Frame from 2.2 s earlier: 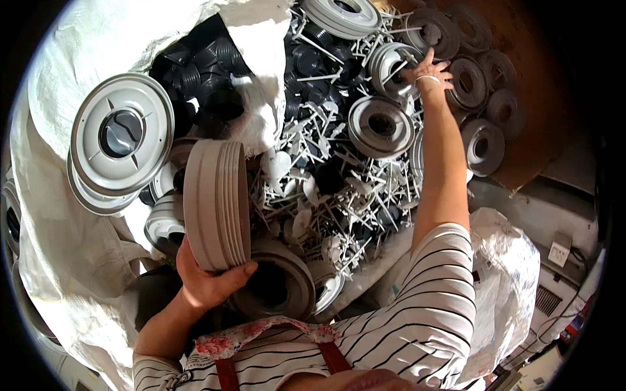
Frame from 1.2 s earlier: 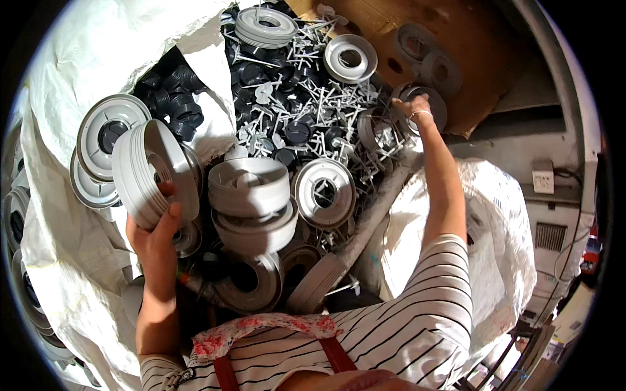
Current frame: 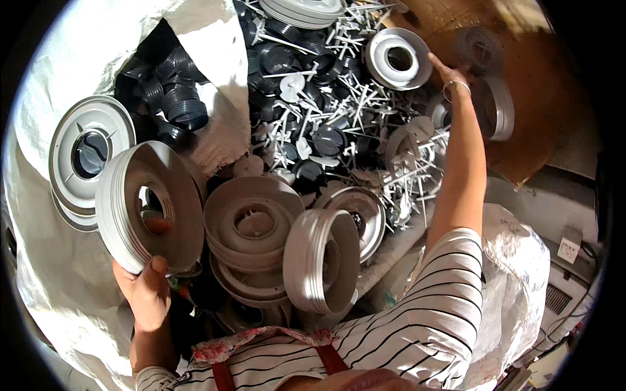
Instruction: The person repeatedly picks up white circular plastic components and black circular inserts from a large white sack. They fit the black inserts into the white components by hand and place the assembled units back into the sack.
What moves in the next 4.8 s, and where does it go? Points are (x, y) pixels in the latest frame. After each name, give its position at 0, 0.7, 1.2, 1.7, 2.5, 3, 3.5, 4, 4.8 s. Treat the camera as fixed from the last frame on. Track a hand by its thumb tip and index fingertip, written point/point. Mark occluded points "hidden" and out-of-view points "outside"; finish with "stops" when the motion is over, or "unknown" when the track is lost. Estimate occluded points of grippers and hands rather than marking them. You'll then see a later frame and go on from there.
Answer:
grey threaded plastic ring: (150, 207) (150, 223) (145, 229) (148, 228) (149, 318) (193, 362) (196, 366) (198, 353) (213, 329)
black round insert: hidden hidden hidden (225, 205) outside outside outside outside hidden
grey threaded plastic ring: (301, 8) (301, 8) (290, 5) (343, 77) (345, 320) stops
grey threaded plastic ring: (398, 59) (358, 60) (263, 275) (263, 275) hidden hidden hidden hidden hidden
left hand: (159, 259)/(148, 221) (145, 308)/(139, 263) (144, 325)/(129, 281) (145, 318)/(133, 281) (168, 360)/(156, 324) outside/(194, 388) outside outside/(198, 384) (177, 364)/(133, 324)
right hand: (430, 59)/(467, 65) (384, 111)/(384, 91) (316, 50)/(330, 9) (329, 110)/(337, 66) (307, 287)/(299, 273) (203, 373)/(209, 361) (230, 378)/outside outside/(195, 386) outside/(228, 354)

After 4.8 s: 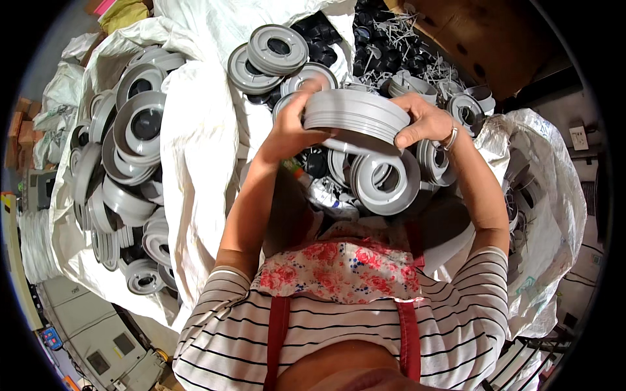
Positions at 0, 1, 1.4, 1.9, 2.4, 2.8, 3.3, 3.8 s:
grey threaded plastic ring: (356, 121) (324, 93) (330, 117) (129, 64) (122, 207) hidden hidden hidden
black round insert: hidden (334, 87) (341, 119) (222, 160) (121, 213) hidden hidden hidden
grey threaded plastic ring: (413, 89) (413, 89) (413, 89) (413, 89) (363, 63) (329, 51) (326, 58) (347, 100)
black round insert: hidden hidden hidden hidden hidden hidden (374, 65) (358, 97)
left hand: (332, 123)/(316, 86) (316, 108)/(319, 96) (312, 115)/(327, 105) (183, 81)/(143, 79) (328, 67)/(330, 69) (346, 88)/(326, 67) (336, 70)/(332, 68) (339, 105)/(347, 94)
right hand: (394, 133)/(373, 114) (339, 107)/(334, 63) (349, 138)/(332, 101) (372, 91)/(382, 70) (379, 89)/(382, 85) (383, 69)/(386, 60) (386, 63)/(385, 54) (357, 126)/(358, 77)

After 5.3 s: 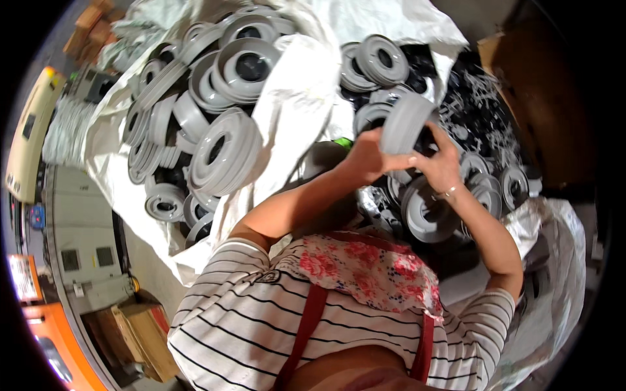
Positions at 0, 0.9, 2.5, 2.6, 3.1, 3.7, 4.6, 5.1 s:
grey threaded plastic ring: (408, 129) (180, 67) hidden hidden hidden hidden hidden hidden
black round insert: (426, 137) (176, 66) hidden hidden hidden hidden hidden hidden
large white woven sack: (210, 132) (210, 132) (210, 132) (210, 132) (210, 132) (209, 152) (195, 162) (196, 160)
left hand: (412, 164)/(410, 142) (360, 72)/(356, 77) (373, 156)/(368, 118) (342, 166)/(335, 126) (228, 85)/(224, 64) (126, 173)/(110, 172) (91, 248)/(93, 248) (87, 217)/(93, 234)
right hand: (414, 147)/(420, 132) (408, 101)/(425, 99) (389, 127)/(395, 102) (391, 150)/(398, 121) (395, 103)/(405, 90) (299, 134)/(253, 104) (290, 93)/(286, 90) (335, 113)/(337, 107)

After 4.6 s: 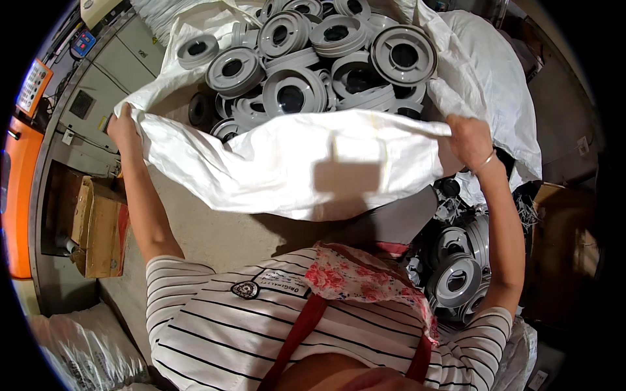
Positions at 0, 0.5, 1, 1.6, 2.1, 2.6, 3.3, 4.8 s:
large white woven sack: (308, 108) (312, 101) (309, 107) (317, 119) (303, 113) (376, 135) stops
left hand: (126, 102)/(127, 104) (152, 70)/(139, 91) (183, 127)/(177, 133) (106, 133)/(102, 139) (109, 64)/(93, 66) (283, 64)/(290, 32) (313, 70)/(319, 51) (500, 194)/(496, 193)
right hand: (450, 129)/(452, 125) (456, 163)/(461, 161) (449, 175)/(463, 169) (450, 177)/(470, 174) (434, 109)/(444, 75) (386, 79)/(392, 57) (380, 37)/(383, 42) (495, 226)/(504, 226)

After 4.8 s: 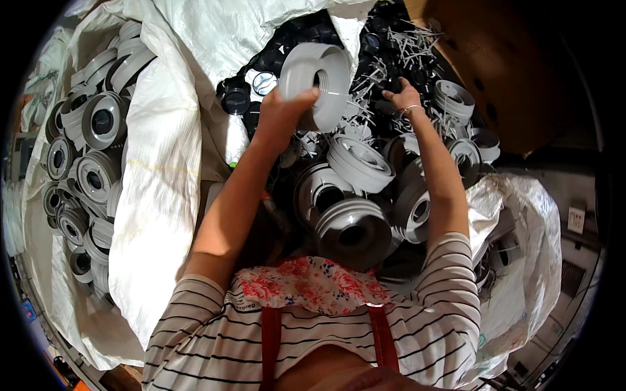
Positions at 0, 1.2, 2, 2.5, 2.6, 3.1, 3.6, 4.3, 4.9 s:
grey threaded plastic ring: (315, 86) (365, 115) (239, 67) (245, 60) stops
black round insert: (393, 86) (386, 108) (245, 57) (246, 54) stops
grey threaded plastic ring: (360, 163) (360, 163) (357, 162) (338, 86) (336, 86) (365, 106) (371, 119) (249, 72) (252, 103)
black round insert: hidden hidden hidden (388, 122) (386, 118) (385, 94) (388, 116) (249, 68) (253, 102)
grey threaded plastic ring: (323, 195) (323, 195) (323, 195) (323, 195) (323, 195) (323, 195) (323, 195) (325, 199) (339, 94)
left hand: (315, 93)/(315, 93) (364, 117)/(374, 104) (339, 92)/(298, 48) (353, 97)/(330, 87) (348, 90)/(330, 82) (352, 91)/(362, 94) (362, 109)/(374, 102) (344, 94)/(317, 49) (354, 105)/(346, 91)
right hand: (385, 92)/(400, 79) (372, 120)/(383, 94) (359, 167)/(366, 139) (381, 125)/(396, 117) (375, 133)/(392, 116) (379, 114)/(399, 80) (372, 139)/(386, 101) (346, 194)/(354, 158) (403, 119)/(407, 109)

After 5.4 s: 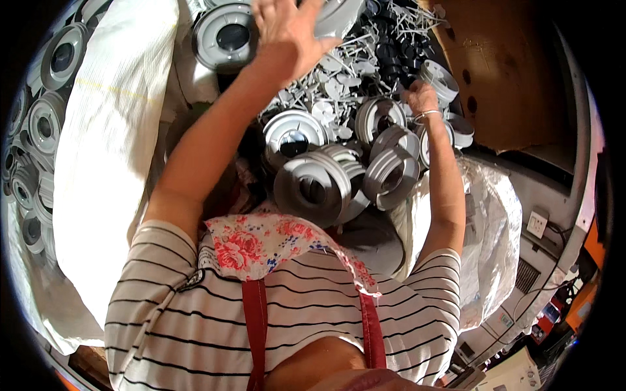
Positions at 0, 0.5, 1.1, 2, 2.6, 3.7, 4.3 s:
grey threaded plastic ring: (335, 14) (284, 69) stops
grey threaded plastic ring: (312, 189) (312, 189) (324, 122) (357, 128) (360, 124) (357, 123) (200, 41)
black round insert: hidden (424, 113) (426, 125) (368, 120) (375, 114) (370, 111) (217, 36)
left hand: (341, 37)/outside (327, 148)/(319, 136) (311, 83)/(303, 85) (356, 107)/(368, 99) (362, 126)/(370, 100) (363, 127)/(369, 102) (352, 101)/(341, 61)
right hand: (402, 90)/(410, 90) (418, 106)/(419, 109) (414, 129)/(423, 136) (362, 138)/(369, 95) (376, 102)/(374, 112) (368, 119)/(369, 122) (386, 187)/(390, 140)

